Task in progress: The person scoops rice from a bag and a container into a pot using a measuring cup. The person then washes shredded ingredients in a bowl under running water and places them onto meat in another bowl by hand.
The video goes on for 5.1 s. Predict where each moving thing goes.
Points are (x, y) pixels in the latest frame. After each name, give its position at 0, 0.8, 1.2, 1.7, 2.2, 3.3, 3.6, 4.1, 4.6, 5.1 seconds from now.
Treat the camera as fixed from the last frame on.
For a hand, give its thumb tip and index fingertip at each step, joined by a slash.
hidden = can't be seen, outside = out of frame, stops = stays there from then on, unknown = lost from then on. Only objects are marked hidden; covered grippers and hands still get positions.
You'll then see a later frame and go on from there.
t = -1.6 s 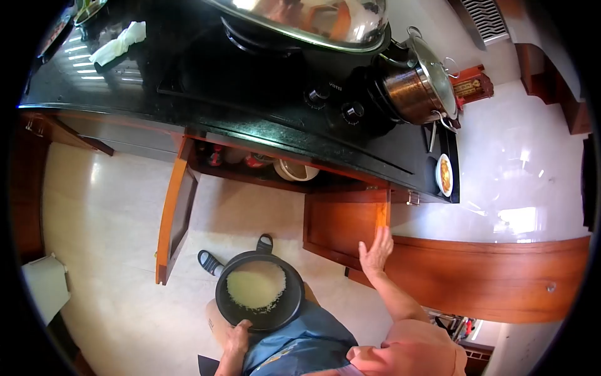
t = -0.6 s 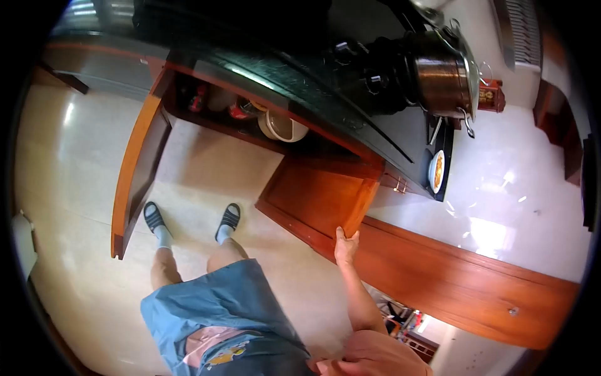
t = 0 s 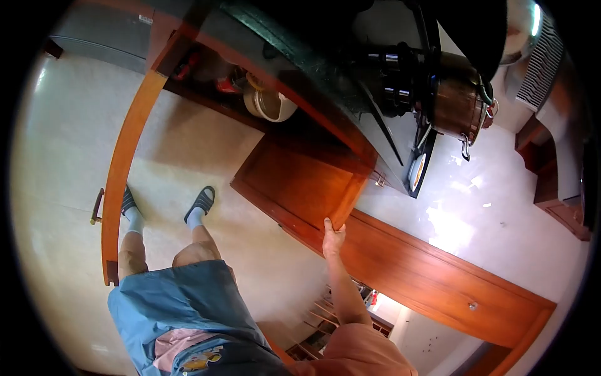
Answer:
wooden cabinet door: (130, 155) (130, 155) (155, 156) (203, 130) (220, 98) (216, 91) (205, 86) stops
wooden cabinet door: (300, 191) (295, 187) (294, 180) (296, 173) (320, 152) (320, 144) (308, 137) (303, 128) stops
left hand: (140, 200)/(136, 199) (92, 272)/(77, 231) (177, 272)/(163, 238) (283, 208)/(265, 195) (315, 148)/(296, 138) (324, 152)/(289, 127) (152, 240)/(143, 235) (193, 361)/(195, 364) (132, 355)/(135, 355) unknown
right hand: (328, 219)/(333, 217) (332, 217)/(336, 217) (328, 230)/(317, 220) (327, 214)/(314, 212) (338, 158)/(318, 158) (331, 148)/(322, 141) (319, 154)/(325, 134) (270, 201)/(266, 198) (193, 237)/(190, 223) (78, 214)/(78, 194)

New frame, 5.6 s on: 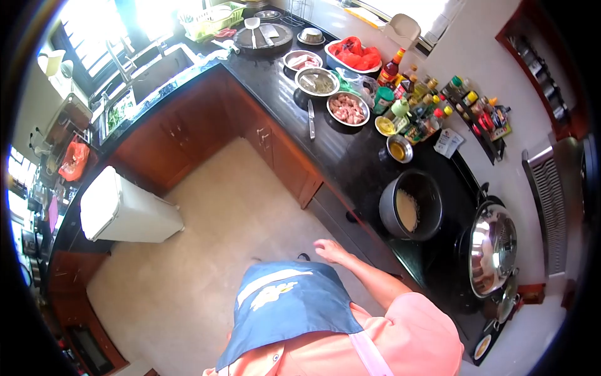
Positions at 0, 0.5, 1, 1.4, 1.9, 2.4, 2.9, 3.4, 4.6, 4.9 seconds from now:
steel bowl for shredded vegetables: (316, 83) (316, 83) (316, 83) (316, 81) (320, 87) (300, 71) (219, 62) (152, 66) (147, 72) (148, 72)
pale shredded vegetables: (316, 83) (316, 83) (316, 83) (315, 82) (319, 88) (299, 71) (218, 63) (152, 66) (145, 73) (149, 76)
left hand: (236, 327)/(237, 328) (176, 189)/(178, 190) (112, 20)/outside outside outside (186, 80)/(190, 86) (176, 64)/(182, 72) (138, 68)/(146, 69) (135, 78)/(143, 77) (136, 78)/(143, 78)
right hand: (317, 250)/(315, 243) (250, 170)/(252, 167) (268, 108)/(270, 110) (306, 84)/(300, 95) (308, 94)/(309, 93) (296, 78)/(295, 79) (225, 62)/(223, 67) (159, 58)/(166, 58) (143, 76)/(140, 78) (147, 72)/(146, 72)

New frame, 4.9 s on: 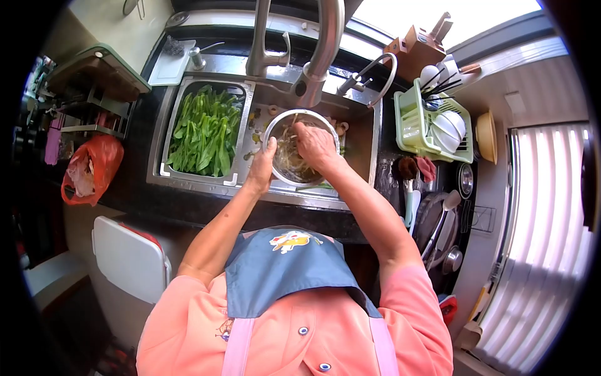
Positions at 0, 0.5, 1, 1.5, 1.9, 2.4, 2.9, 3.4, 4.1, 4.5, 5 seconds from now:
pale shredded vegetables: (296, 152) (298, 148) (299, 150) (291, 152) (293, 155) (295, 157) (304, 146) (295, 157) (297, 167) (290, 157) (288, 159)
right hand: (301, 141)/(297, 132) (287, 146)/(292, 146) (289, 157)/(284, 144) (303, 165)/(288, 150) (304, 148)/(298, 128) (310, 155)/(300, 138) (290, 154)/(284, 140) (307, 166)/(298, 143) (304, 154)/(291, 135) (299, 161)/(294, 136) (301, 160)/(297, 146)

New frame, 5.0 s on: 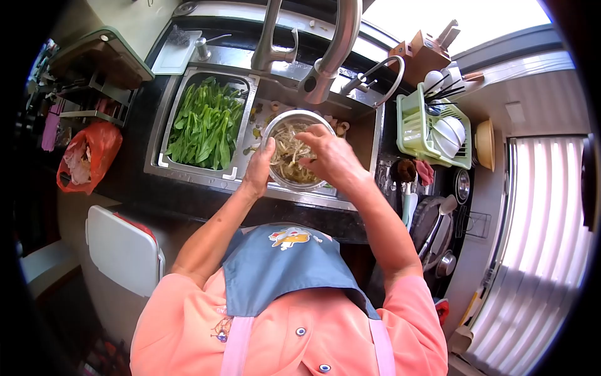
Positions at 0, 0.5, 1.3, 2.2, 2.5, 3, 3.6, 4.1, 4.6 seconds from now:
steel bowl for shredded vegetables: (300, 149) (290, 152) (267, 149) (258, 147) (257, 151) (254, 153) (255, 147) (253, 150) (289, 127)
pale shredded vegetables: (294, 154) (285, 155) (266, 150) (261, 147) (260, 152) (256, 152) (259, 146) (263, 150) (303, 125)
left hand: (270, 139)/(283, 140) (260, 144)/(274, 141) (233, 151)/(246, 145) (235, 155)/(232, 144) (241, 163)/(229, 146) (258, 173)/(223, 149) (282, 177)/(240, 141) (274, 183)/(237, 146) (271, 136)/(272, 125)
right hand: (305, 157)/(302, 142) (296, 151)/(299, 147) (305, 37)/(306, 39) (297, 123)/(284, 119) (291, 128)/(278, 124) (282, 130)/(268, 127) (274, 129)/(258, 127) (273, 131)/(256, 128) (279, 138)/(279, 126)

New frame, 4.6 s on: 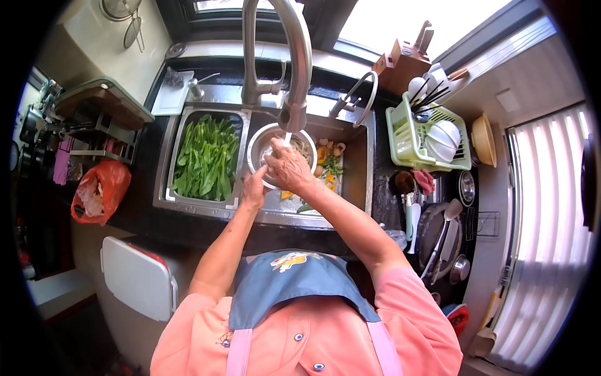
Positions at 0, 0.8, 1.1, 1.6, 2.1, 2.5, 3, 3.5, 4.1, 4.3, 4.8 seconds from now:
steel bowl for shredded vegetables: (281, 156) (277, 149) (278, 148) (290, 158) (287, 164) (282, 169) (283, 166) (283, 172) (273, 182) (265, 182) (246, 177)
pale shredded vegetables: (293, 153) (272, 149) (273, 148) (283, 162) (280, 171) (276, 176) (276, 169) (277, 178) (275, 186) (266, 185) (250, 179)
left hand: (264, 166)/(265, 156) (257, 153)/(261, 149) (260, 154)/(266, 151) (270, 171)/(272, 164) (267, 177)/(269, 169) (261, 182)/(263, 172) (262, 181)/(264, 168) (262, 185)/(262, 171) (255, 196)/(254, 181) (250, 202)/(249, 182) (234, 201)/(221, 179)
right hand: (272, 168)/(270, 157) (277, 166)/(275, 155) (286, 161)/(283, 152) (283, 164)/(276, 158) (281, 166)/(270, 156) (288, 174)/(279, 163) (276, 176)/(265, 168) (284, 177)/(274, 162) (295, 158)/(294, 155) (321, 154)/(312, 153) (292, 155)/(276, 147)

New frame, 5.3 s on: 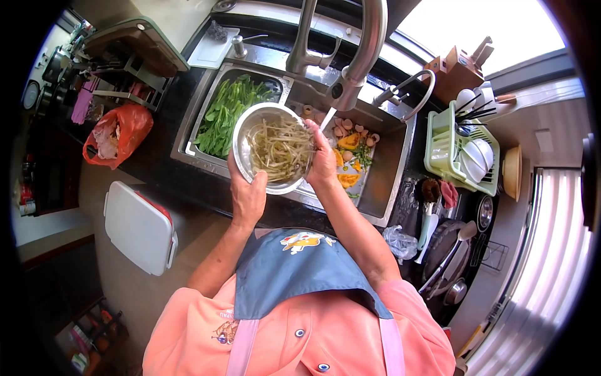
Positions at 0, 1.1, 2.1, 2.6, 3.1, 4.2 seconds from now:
steel bowl for shredded vegetables: (272, 149) (266, 141) (261, 147) (301, 162) (294, 174) (242, 192)
pale shredded vegetables: (280, 149) (275, 143) (275, 146) (306, 166) (301, 178) (242, 196)
left hand: (260, 172)/(239, 145) (280, 176)/(238, 135) (256, 176)/(241, 151) (283, 186)/(280, 157) (275, 199)/(271, 159) (225, 214)/(222, 192)
right hand: (319, 128)/(306, 120) (295, 121)/(288, 121) (293, 122)/(292, 124) (299, 175)/(300, 163) (321, 170)/(321, 165) (239, 199)/(238, 193)

